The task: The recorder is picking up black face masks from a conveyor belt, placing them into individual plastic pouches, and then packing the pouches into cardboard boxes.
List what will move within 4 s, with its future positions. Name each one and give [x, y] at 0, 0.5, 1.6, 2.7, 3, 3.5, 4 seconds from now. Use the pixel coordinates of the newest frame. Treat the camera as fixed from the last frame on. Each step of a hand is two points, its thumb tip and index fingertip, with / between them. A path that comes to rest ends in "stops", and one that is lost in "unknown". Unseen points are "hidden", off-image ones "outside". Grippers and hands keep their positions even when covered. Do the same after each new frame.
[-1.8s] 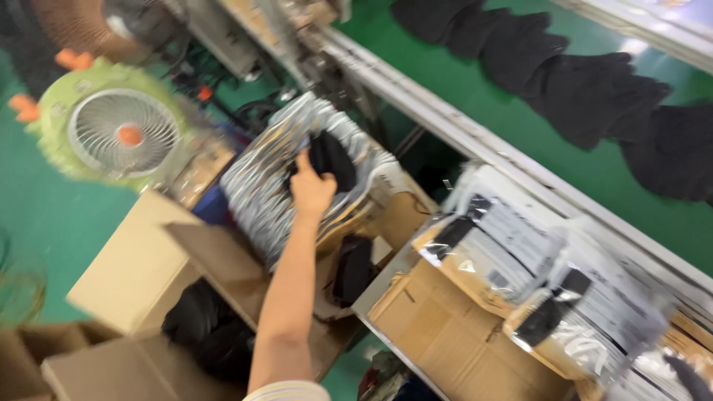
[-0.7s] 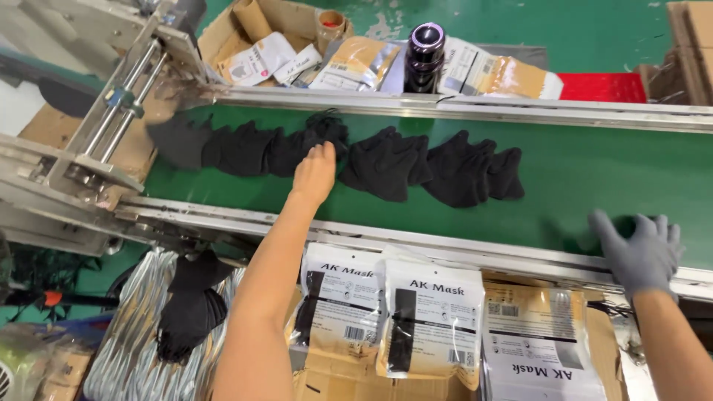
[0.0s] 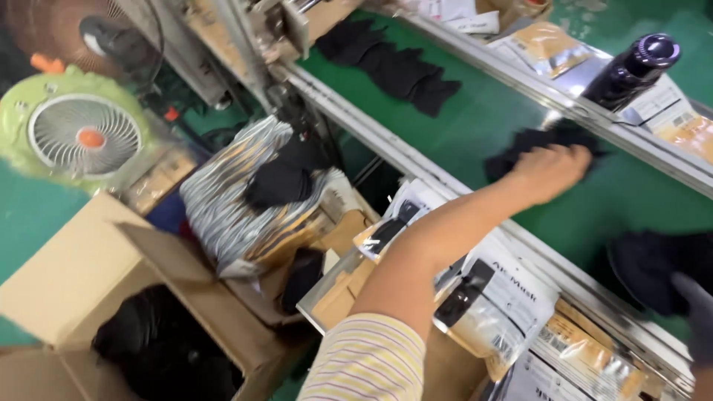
stack of black masks: [546, 154] [612, 336] [579, 357] outside outside outside hidden
AK Mask plastic pouch: [563, 362] [563, 362] [563, 362] [574, 330] [572, 364] outside [505, 385]
left hand: [576, 171]/[576, 155] [576, 363]/[603, 286] [541, 362]/[593, 309] [584, 376]/[592, 369] outside outside outside
right hand: [671, 280]/[678, 267] [588, 365]/[692, 370] [554, 367]/[590, 326] outside outside outside outside

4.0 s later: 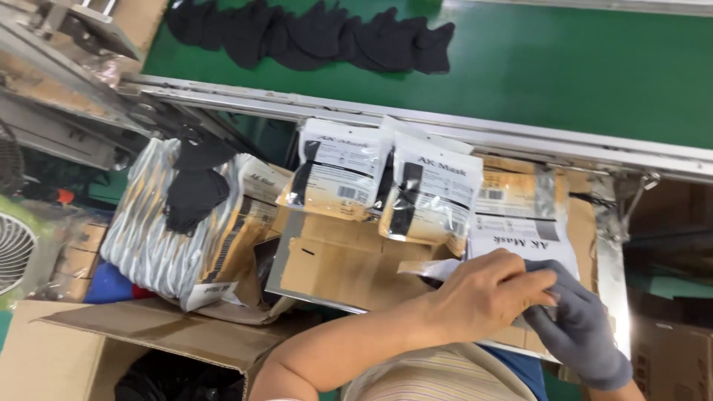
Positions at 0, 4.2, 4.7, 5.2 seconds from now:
AK Mask plastic pouch: [468, 278] [315, 160] stops
black face mask: hidden [182, 171] [183, 173] [137, 118]
left hand: [536, 302]/[543, 282] [175, 172]/[185, 151] [193, 170]/[171, 144] [143, 129]/[122, 117]

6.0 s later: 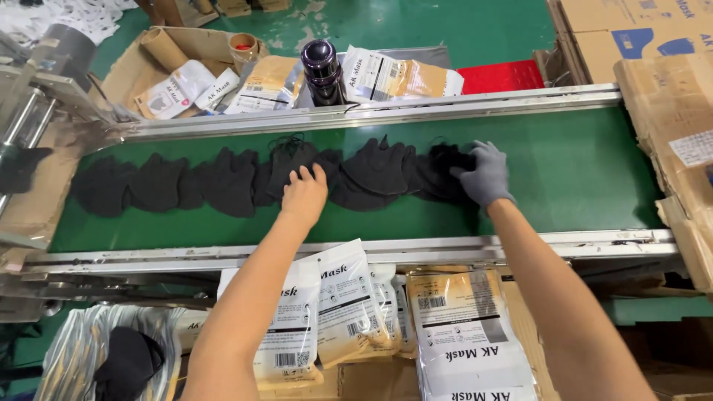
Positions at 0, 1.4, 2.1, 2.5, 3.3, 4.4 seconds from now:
stack of black masks: [384, 173] [470, 307] [451, 324] [477, 321] [492, 368] outside
AK Mask plastic pouch: [462, 334] [462, 334] [462, 334] [462, 334] [436, 316] outside
left hand: [313, 196]/[315, 166] [454, 347]/[453, 262] [444, 356]/[446, 277] [452, 392]/[454, 375] [463, 332]/[464, 323] outside/[467, 399]
right hand: [453, 171]/[467, 155] [476, 353]/[499, 274] [451, 350]/[443, 300] [473, 367]/[468, 313] [500, 368]/[489, 350] outside

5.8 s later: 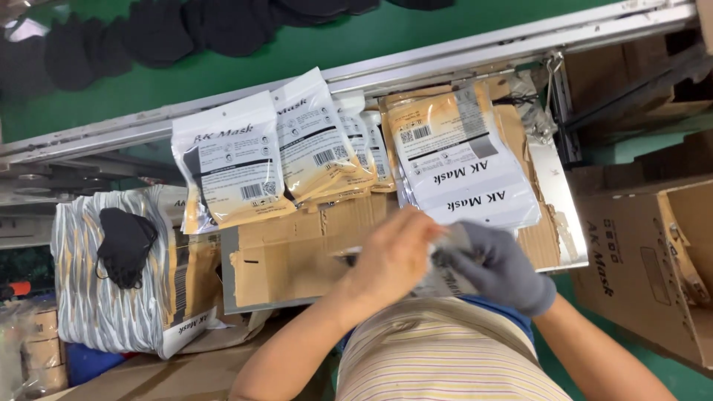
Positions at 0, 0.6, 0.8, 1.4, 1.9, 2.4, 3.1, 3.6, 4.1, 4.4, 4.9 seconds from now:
AK Mask plastic pouch: [232, 164] [232, 164] [240, 158] [252, 183] [219, 172] [441, 213] [688, 260] [666, 256] hidden hidden hidden
AK Mask plastic pouch: [429, 265] [398, 129] [301, 130] [289, 113] [321, 125] outside outside outside hidden hidden hidden
pile of filled mask pouches: [321, 143] [321, 143] [301, 186] [297, 179] [266, 183] [698, 135] [701, 299] [689, 294] [710, 276] stops
left hand: [431, 231]/[438, 230] [247, 176]/[151, 148] [261, 167]/[176, 143] [248, 185]/[218, 192] [221, 185]/[224, 174] unknown
right hand: [446, 254]/[444, 253] [444, 151]/[428, 136] [347, 144]/[341, 142] [341, 134]/[360, 127] [321, 152]/[322, 131] outside [696, 328]/outside [649, 305]/outside outside outside outside

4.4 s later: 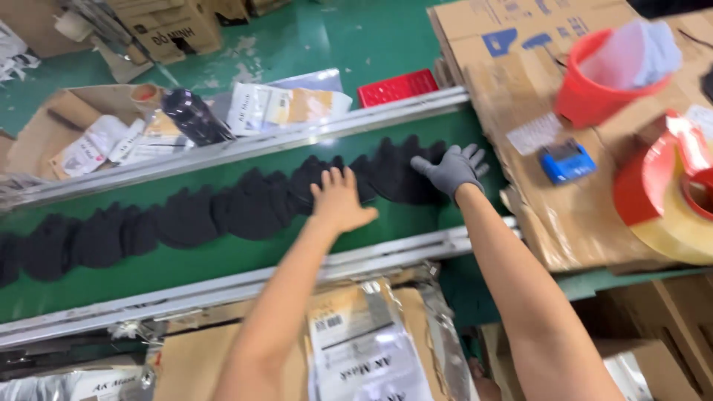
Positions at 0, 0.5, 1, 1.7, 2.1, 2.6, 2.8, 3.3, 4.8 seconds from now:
stack of black masks: [384, 176] [430, 162] [282, 182] [313, 230] [335, 314] [340, 320] [338, 333] [382, 314] hidden
AK Mask plastic pouch: [359, 340] [359, 340] [359, 340] [359, 340] [359, 340] [359, 340] [359, 340] [359, 340] outside
left hand: [374, 210]/[346, 165] [364, 177]/[365, 164] [265, 204]/[261, 173] [303, 222]/[287, 189] [325, 350]/[295, 262] [339, 335]/[334, 276] [333, 347]/[336, 280] [355, 355]/[356, 348] outside/[358, 387]
right hand: [412, 164]/[452, 142] [464, 155]/[480, 143] [327, 177]/[351, 153] [358, 223]/[367, 205] [361, 330]/[366, 277] [337, 347]/[350, 283] [337, 347]/[330, 305] [376, 339]/[370, 303] unknown

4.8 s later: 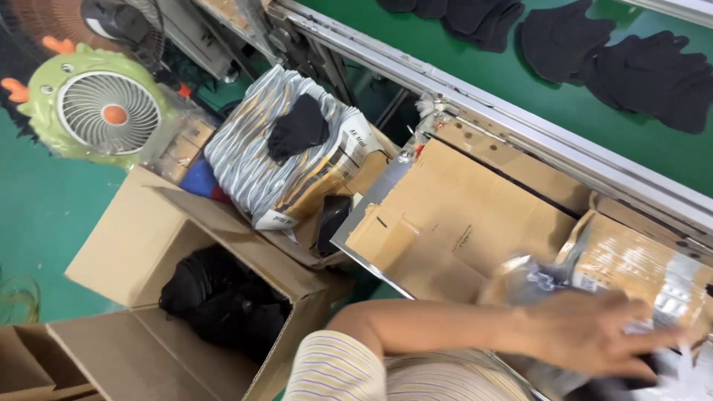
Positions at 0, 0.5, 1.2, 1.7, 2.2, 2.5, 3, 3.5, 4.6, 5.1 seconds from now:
AK Mask plastic pouch: [540, 306] [623, 319] [434, 176] [476, 151] stops
stack of black masks: [602, 61] [602, 61] [602, 61] [602, 61] [667, 48] [598, 62] [694, 97] [639, 232] [684, 261] [588, 310]
AK Mask plastic pouch: [646, 284] [646, 284] [646, 284] [646, 284] [646, 284] [646, 284] [646, 284] [646, 284] [646, 284] [630, 232]
left hand: [636, 368]/[668, 337] [665, 338]/[677, 339] [450, 196]/[446, 157] [483, 47]/outside [539, 42]/[553, 10] [549, 77]/[568, 46] [683, 141]/[679, 99] [591, 252]/[669, 187] [563, 299]/[578, 296] [629, 290]/[653, 280]

